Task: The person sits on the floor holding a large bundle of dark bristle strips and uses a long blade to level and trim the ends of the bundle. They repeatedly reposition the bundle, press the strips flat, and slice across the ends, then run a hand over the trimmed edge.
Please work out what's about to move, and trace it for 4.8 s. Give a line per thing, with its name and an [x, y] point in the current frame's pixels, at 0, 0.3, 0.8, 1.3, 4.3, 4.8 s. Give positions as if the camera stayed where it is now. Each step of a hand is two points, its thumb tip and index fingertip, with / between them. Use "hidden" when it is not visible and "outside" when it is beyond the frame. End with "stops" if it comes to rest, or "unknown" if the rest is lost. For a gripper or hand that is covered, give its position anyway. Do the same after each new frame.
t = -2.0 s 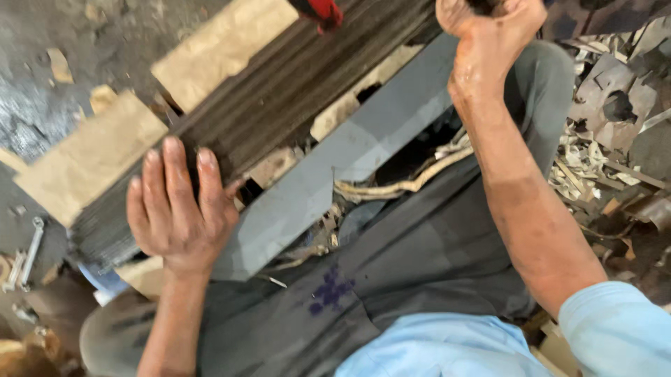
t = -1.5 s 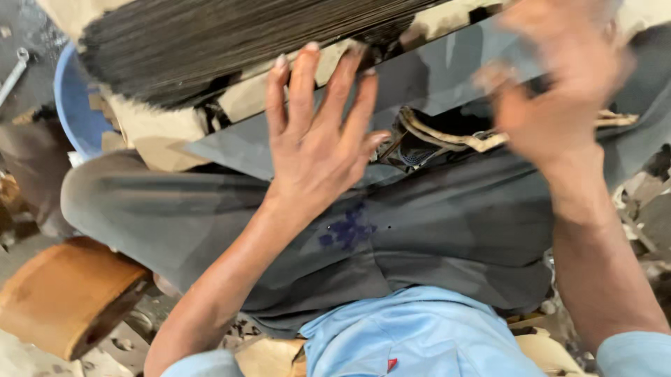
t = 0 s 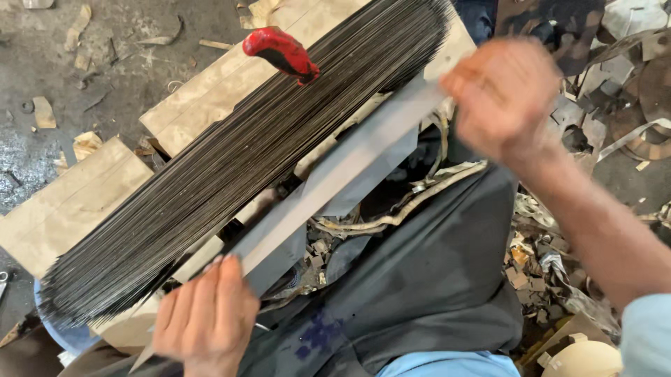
notched grey steel strip: [330, 178] [355, 148] [347, 128] hidden hidden hidden
notched grey steel strip: [335, 204] [335, 204] [335, 204] [335, 204] [299, 208] [345, 197]
left hand: [223, 264]/[227, 257] [268, 223]/[262, 219] [263, 208]/[268, 204] [225, 230]/[225, 224] [295, 247]/[271, 216] [253, 280]/[245, 272]
right hand: [450, 86]/[439, 85] [495, 22]/[481, 21] [527, 13]/[502, 6] [446, 86]/[434, 80] unknown

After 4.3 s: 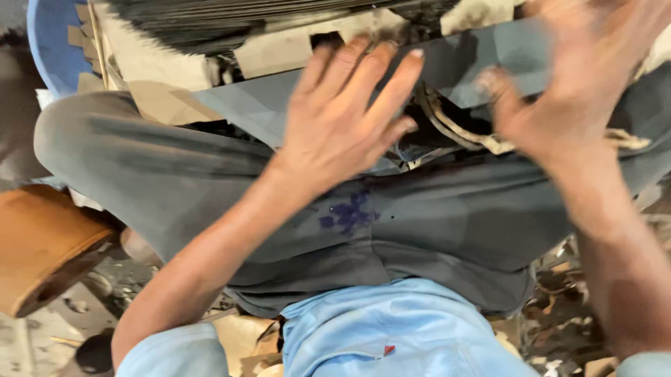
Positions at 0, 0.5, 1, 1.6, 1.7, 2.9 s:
notched grey steel strip: [430, 65] [481, 88] [383, 52] [339, 12] [337, 10] [336, 42]
left hand: [392, 109]/[407, 49] [347, 109]/[363, 88] [166, 75]/[152, 60] [64, 12]/outside [56, 10]/[22, 0] [68, 57]/[55, 14]

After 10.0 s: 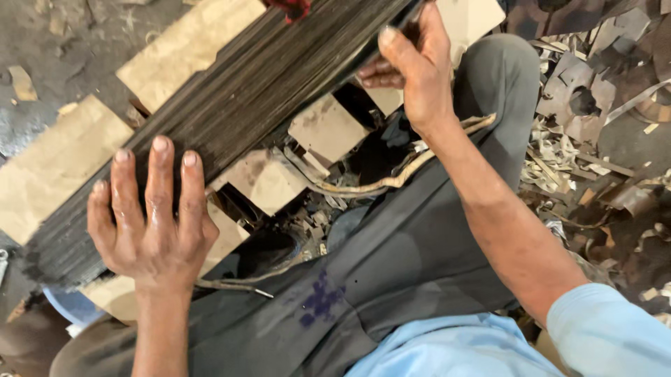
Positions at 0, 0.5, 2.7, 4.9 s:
left hand: [186, 178]/[187, 152] [187, 178]/[186, 159] [197, 164]/[191, 143] [35, 300]/[9, 292]
right hand: [390, 38]/outside [387, 34]/[388, 18] unknown

